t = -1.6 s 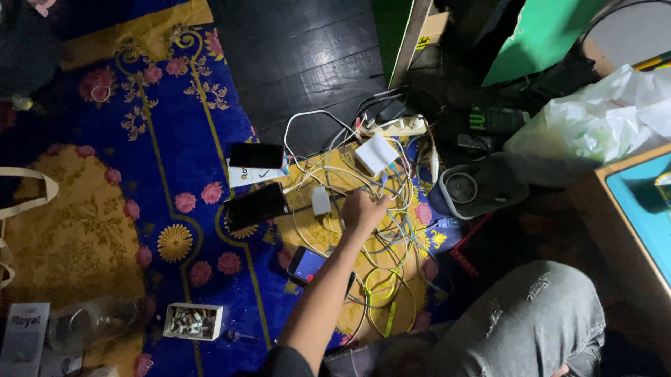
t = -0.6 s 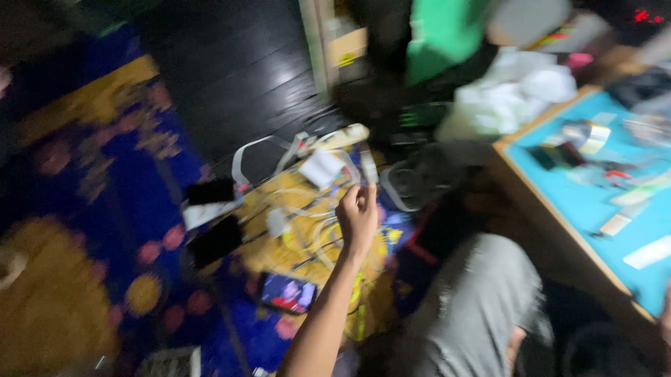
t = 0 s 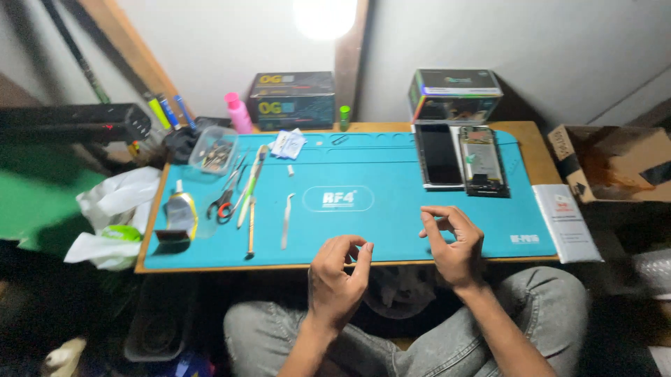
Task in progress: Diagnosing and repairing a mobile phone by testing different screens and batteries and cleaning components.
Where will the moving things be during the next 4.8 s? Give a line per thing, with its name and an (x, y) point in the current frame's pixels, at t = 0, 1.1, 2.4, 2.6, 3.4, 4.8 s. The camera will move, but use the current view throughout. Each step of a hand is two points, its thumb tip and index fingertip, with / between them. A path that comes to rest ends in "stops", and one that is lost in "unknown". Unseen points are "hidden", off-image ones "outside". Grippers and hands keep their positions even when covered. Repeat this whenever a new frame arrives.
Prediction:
black Vivo smartphone with open back: (439, 155) (458, 138) (391, 221) (394, 223) (394, 215) (401, 202)
left hand: (367, 249)/(365, 248) (466, 165)/(438, 143) (366, 205)/(421, 204) (369, 208)/(415, 213) (372, 203)/(408, 212) (423, 227)/(385, 177)
right hand: (424, 218)/(424, 215) (535, 159)/(535, 154) (427, 202)/(427, 179) (417, 207)/(408, 185) (410, 206)/(408, 179) (414, 213)/(412, 192)

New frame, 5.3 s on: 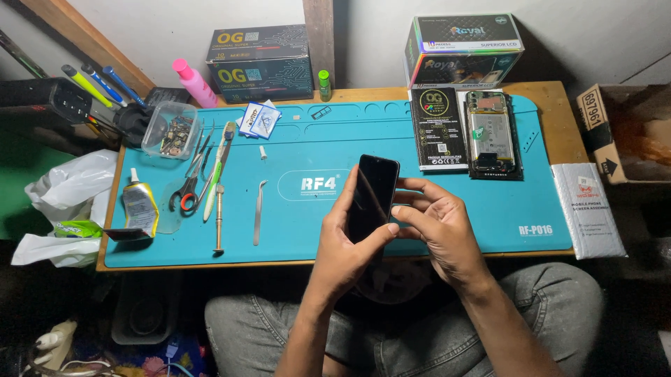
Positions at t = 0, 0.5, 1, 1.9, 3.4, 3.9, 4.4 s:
black Vivo smartphone with open back: (372, 199) (369, 188) (377, 175) stops
left hand: (399, 230)/(357, 164) (351, 202)/(339, 159) (378, 225)/(390, 198) (394, 223)/(351, 159) (389, 223)/(351, 161) stops
right hand: (390, 210)/(392, 182) (402, 184)/(381, 158) (408, 179)/(397, 148) (408, 184)/(399, 152) (379, 195)/(381, 162) (378, 197)/(380, 163) (402, 196)/(389, 159)

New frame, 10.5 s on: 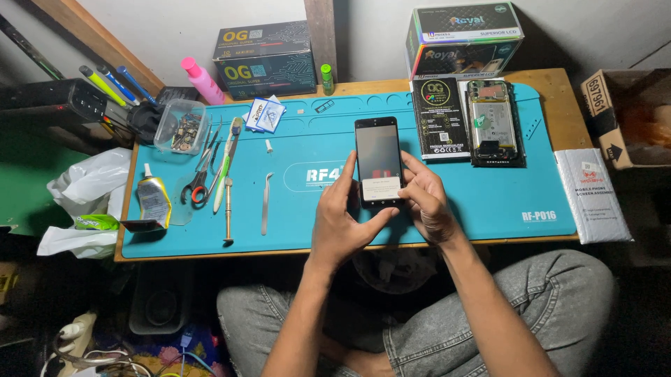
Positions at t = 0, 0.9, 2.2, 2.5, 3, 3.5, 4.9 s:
right hand: (399, 194)/(392, 149) (400, 196)/(391, 152) (393, 199)/(388, 144) (400, 190)/(389, 146) (403, 174)/(391, 154) (400, 174)/(393, 159) (401, 178)/(400, 163)

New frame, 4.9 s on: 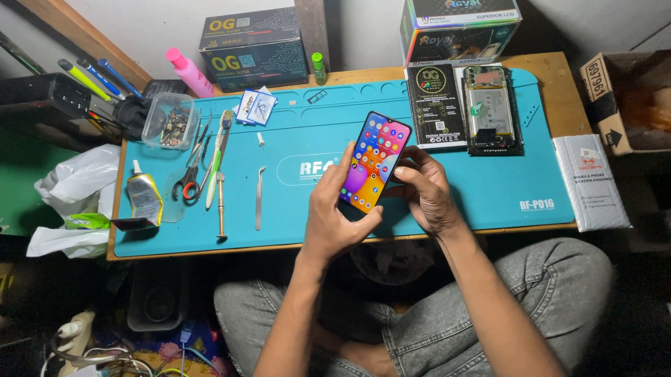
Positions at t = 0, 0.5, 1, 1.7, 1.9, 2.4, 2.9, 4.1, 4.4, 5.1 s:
black Vivo smartphone with open back: (374, 163) (374, 164) (375, 164) (374, 165) (374, 165) (373, 164) (374, 165) (374, 161) (400, 150) (554, 130)
left hand: (382, 208)/(355, 146) (382, 208)/(355, 145) (382, 208)/(356, 145) (383, 208)/(356, 145) (383, 209)/(356, 145) (382, 209)/(355, 146) (383, 211)/(354, 142) (381, 201)/(339, 141) (343, 160)/(356, 151) (413, 131)/(404, 147)
right hand: (397, 169)/(396, 154) (397, 169)/(395, 154) (397, 170)/(396, 155) (397, 170)/(396, 154) (397, 169)/(396, 154) (397, 170)/(396, 155) (396, 170)/(393, 155) (395, 164)/(388, 148) (430, 153)/(424, 143) (584, 152)/(573, 147)

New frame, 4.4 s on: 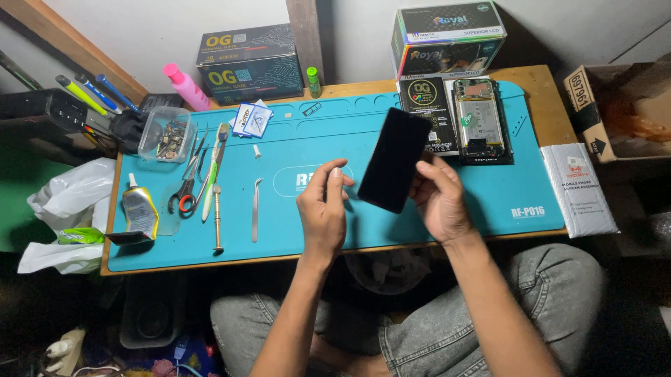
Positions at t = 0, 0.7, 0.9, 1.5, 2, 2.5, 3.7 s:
black Vivo smartphone with open back: (394, 160) (541, 142) (540, 140) (460, 172) (394, 187) stops
black OG screen protector packet: (428, 110) (425, 113) (390, 120) (390, 186) (394, 191) stops
left hand: (339, 170)/(352, 161) (406, 142)/(398, 158) (375, 154)/(370, 168) (377, 217)/(369, 226) (335, 204)/(335, 208) (316, 204)/(306, 201) (392, 246)/(387, 239)
right hand: (424, 164)/(417, 154) (569, 162)/(560, 157) (569, 161)/(560, 157) (488, 171)/(482, 163) (413, 178)/(406, 171) (424, 181)/(424, 169) (452, 166)/(446, 166)

